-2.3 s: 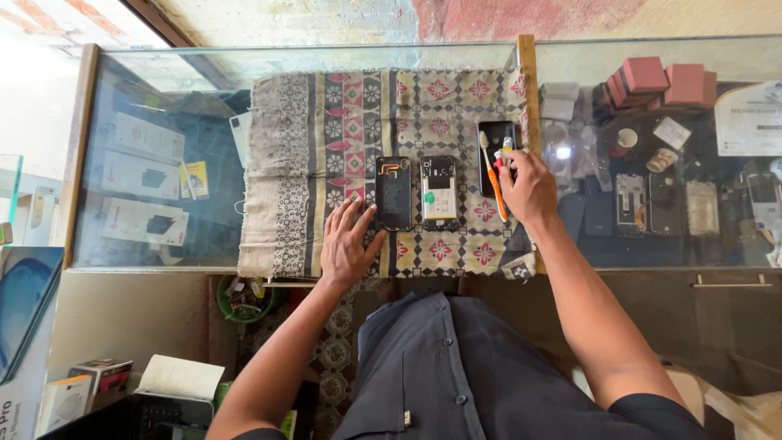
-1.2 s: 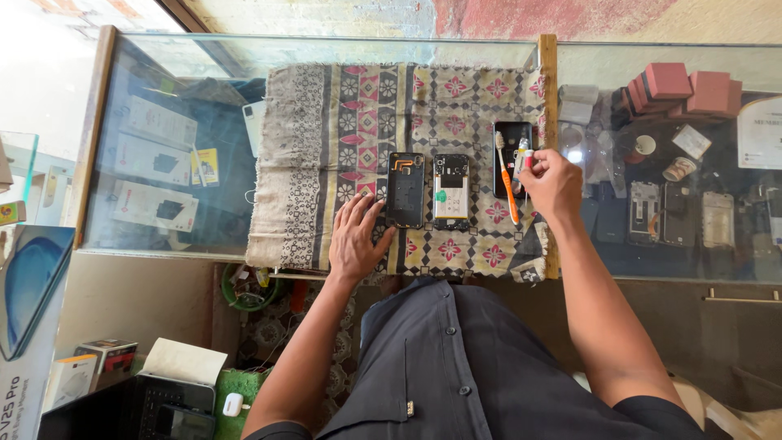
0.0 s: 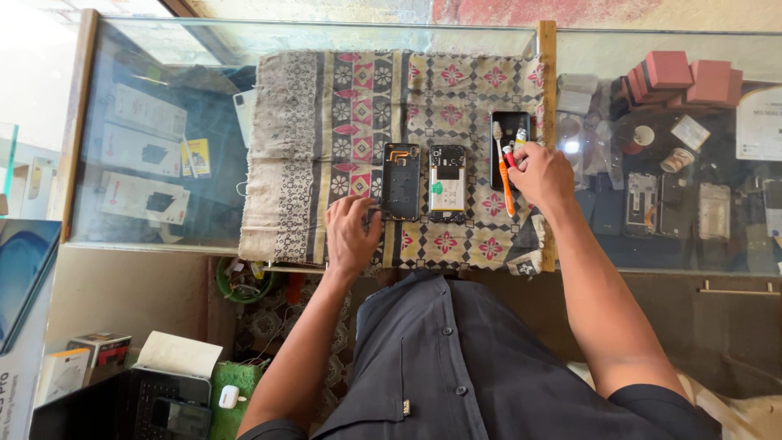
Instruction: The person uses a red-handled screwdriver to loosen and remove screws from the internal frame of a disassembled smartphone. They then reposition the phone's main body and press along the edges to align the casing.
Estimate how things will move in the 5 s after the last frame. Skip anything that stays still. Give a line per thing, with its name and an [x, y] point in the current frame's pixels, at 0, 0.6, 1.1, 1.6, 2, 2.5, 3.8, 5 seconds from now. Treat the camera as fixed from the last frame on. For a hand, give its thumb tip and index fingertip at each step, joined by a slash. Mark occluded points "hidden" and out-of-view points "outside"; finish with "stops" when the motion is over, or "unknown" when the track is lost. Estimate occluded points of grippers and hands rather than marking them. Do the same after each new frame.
red-handled screwdriver: [511, 160] [412, 172] [388, 181] [491, 148] [469, 143] [451, 160] [476, 147] [473, 145]
left hand: [378, 212]/[370, 199] [394, 220]/[378, 199] [393, 219]/[378, 199] [390, 218]/[377, 200] [441, 227]/[432, 198] [450, 222]/[437, 184] [462, 223]/[439, 163] [462, 223]/[439, 163]
right hand: [508, 169]/[516, 161] [400, 178]/[406, 173] [394, 168]/[402, 169] [475, 155]/[482, 158] [453, 150]/[458, 148] [438, 165]/[440, 157] [476, 139]/[485, 115] [471, 136]/[478, 115]

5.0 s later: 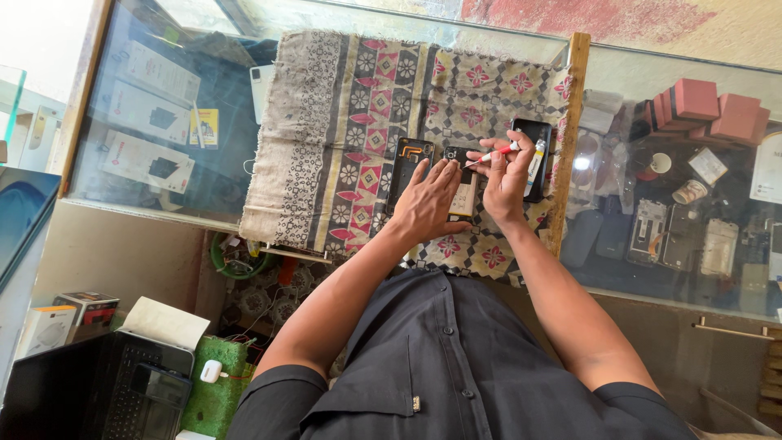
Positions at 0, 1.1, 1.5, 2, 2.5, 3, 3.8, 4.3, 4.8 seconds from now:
red-handled screwdriver: [496, 153] [462, 150] [469, 149] [464, 147] [467, 151] [463, 157] [469, 154] [479, 137] [409, 182]
left hand: [471, 230]/[455, 165] [472, 231]/[456, 167] [470, 231]/[456, 167] [469, 231]/[455, 167] [469, 231]/[455, 167] [469, 231]/[456, 166] [470, 233]/[456, 169] [466, 253]/[460, 217] [432, 260]/[420, 260]
right hand: [495, 143]/[505, 122] [455, 154]/[450, 132] [456, 148]/[453, 129] [452, 155]/[450, 127] [450, 151]/[449, 125] [455, 158]/[457, 140] [460, 158]/[458, 141] [471, 132]/[466, 105] [400, 182]/[407, 180]

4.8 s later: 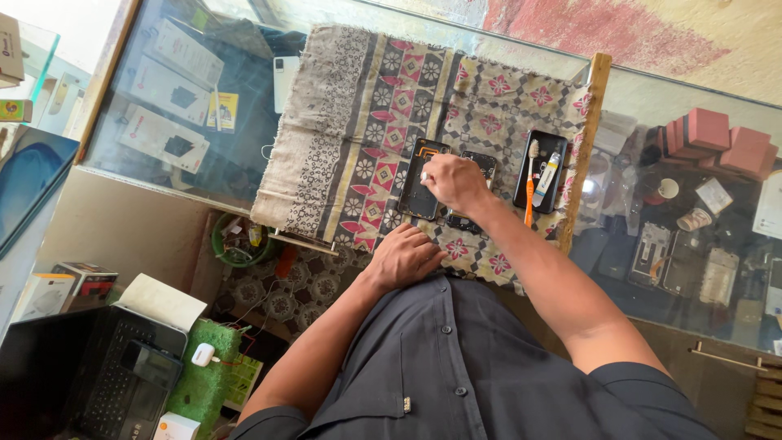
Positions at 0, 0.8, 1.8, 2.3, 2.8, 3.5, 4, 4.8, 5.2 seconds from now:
red-handled screwdriver: [428, 178] [502, 143] [515, 123] [503, 132] [491, 132] [490, 129] [488, 135] stops
left hand: [444, 257]/[432, 256] [473, 221]/[467, 184] [479, 219]/[473, 168] [479, 219]/[473, 170] [481, 219]/[473, 169] [482, 227]/[476, 190] stops
right hand: [419, 177]/[426, 176] [485, 143]/[491, 146] [507, 113]/[501, 88] [498, 122]/[498, 106] [480, 131]/[480, 107] [479, 131]/[479, 110] [472, 130]/[474, 111] [475, 129]/[481, 114] [471, 134]/[476, 114]

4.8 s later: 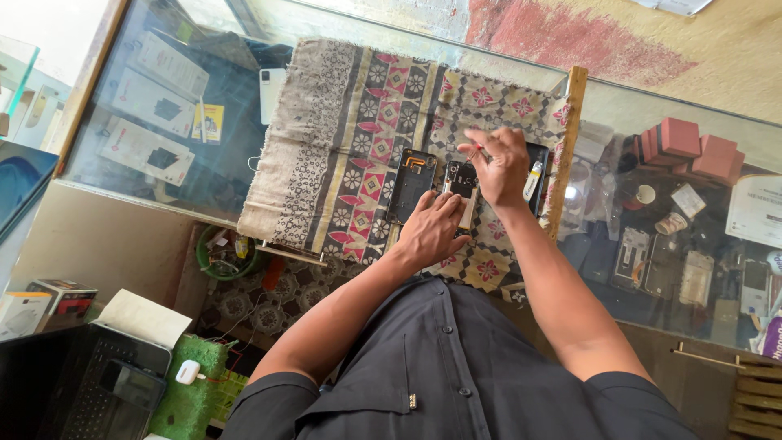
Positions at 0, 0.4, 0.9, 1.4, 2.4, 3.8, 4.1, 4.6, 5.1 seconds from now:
red-handled screwdriver: [478, 149] [472, 148] [477, 146] [418, 188] [498, 163] [491, 167] [493, 169] [523, 139] [506, 151]
left hand: [469, 239]/[461, 198] [468, 240]/[461, 197] [467, 241]/[461, 199] [437, 263]/[419, 264] [449, 228]/[438, 204] [472, 224]/[462, 168] [472, 224]/[462, 169] [476, 223]/[475, 171] [476, 224]/[475, 170]
right hand: [460, 139]/[466, 126] [456, 145]/[460, 125] [467, 143]/[472, 116] [411, 189]/[411, 186] [475, 163]/[481, 164] [478, 163]/[472, 158] [481, 162]/[472, 159] [513, 139]/[515, 104] [498, 145]/[503, 128]

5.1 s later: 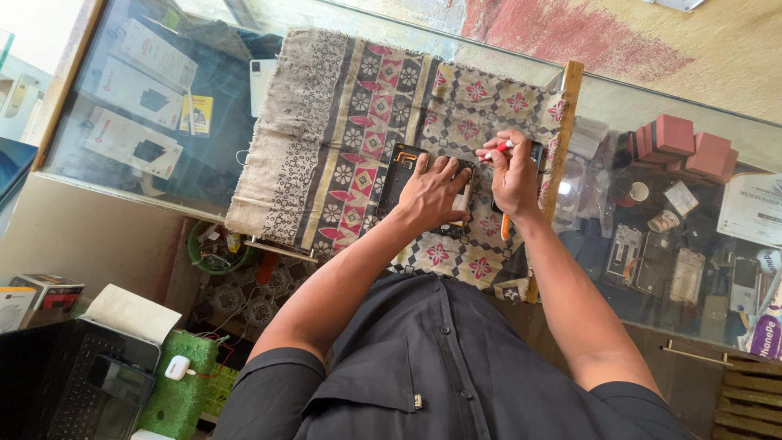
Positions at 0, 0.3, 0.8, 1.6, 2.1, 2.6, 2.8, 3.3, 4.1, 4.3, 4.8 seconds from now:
red-handled screwdriver: [499, 148] [499, 147] [505, 145] [504, 146] [503, 145] [494, 147] [492, 146] [496, 146] [489, 143] [496, 140] [481, 147]
right hand: [491, 141]/[496, 124] [489, 142]/[494, 123] [495, 138]/[501, 117] [494, 138]/[501, 117] [494, 139]/[500, 117] [482, 144]/[489, 122] [479, 145]/[489, 119] [482, 142]/[497, 114] [476, 143]/[483, 111] [484, 135]/[493, 106] [471, 148]/[472, 121]

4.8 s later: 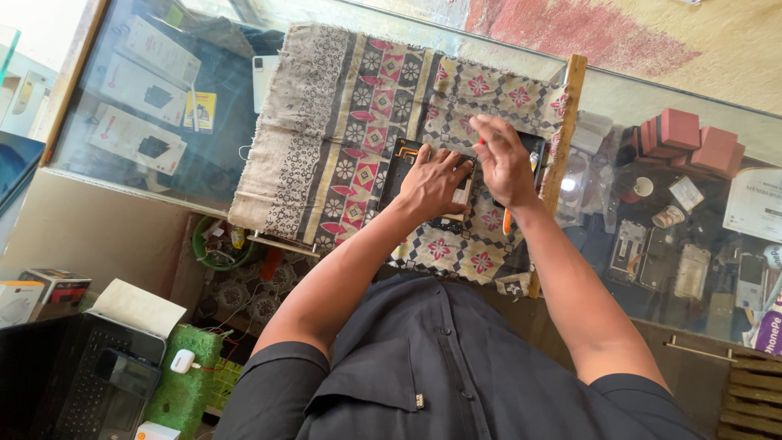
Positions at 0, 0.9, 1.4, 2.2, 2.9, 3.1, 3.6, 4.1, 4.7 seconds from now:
red-handled screwdriver: [481, 141] [485, 145] [490, 143] [485, 145] [495, 129] [441, 149] [404, 190] [400, 194] [389, 190]
left hand: [468, 216]/[469, 161] [467, 221]/[455, 192] [464, 230]/[451, 201] [462, 232]/[452, 202] [454, 239]/[448, 207] [438, 250]/[438, 235] [407, 260]/[399, 257] [404, 253]/[391, 257] [405, 239]/[392, 243]
right hand: [471, 142]/[472, 114] [473, 139]/[473, 120] [476, 136]/[481, 121] [476, 139]/[474, 118] [484, 123]/[486, 92] [427, 150]/[425, 143] [394, 193]/[400, 189] [392, 195]/[396, 193] [385, 192]/[392, 186]

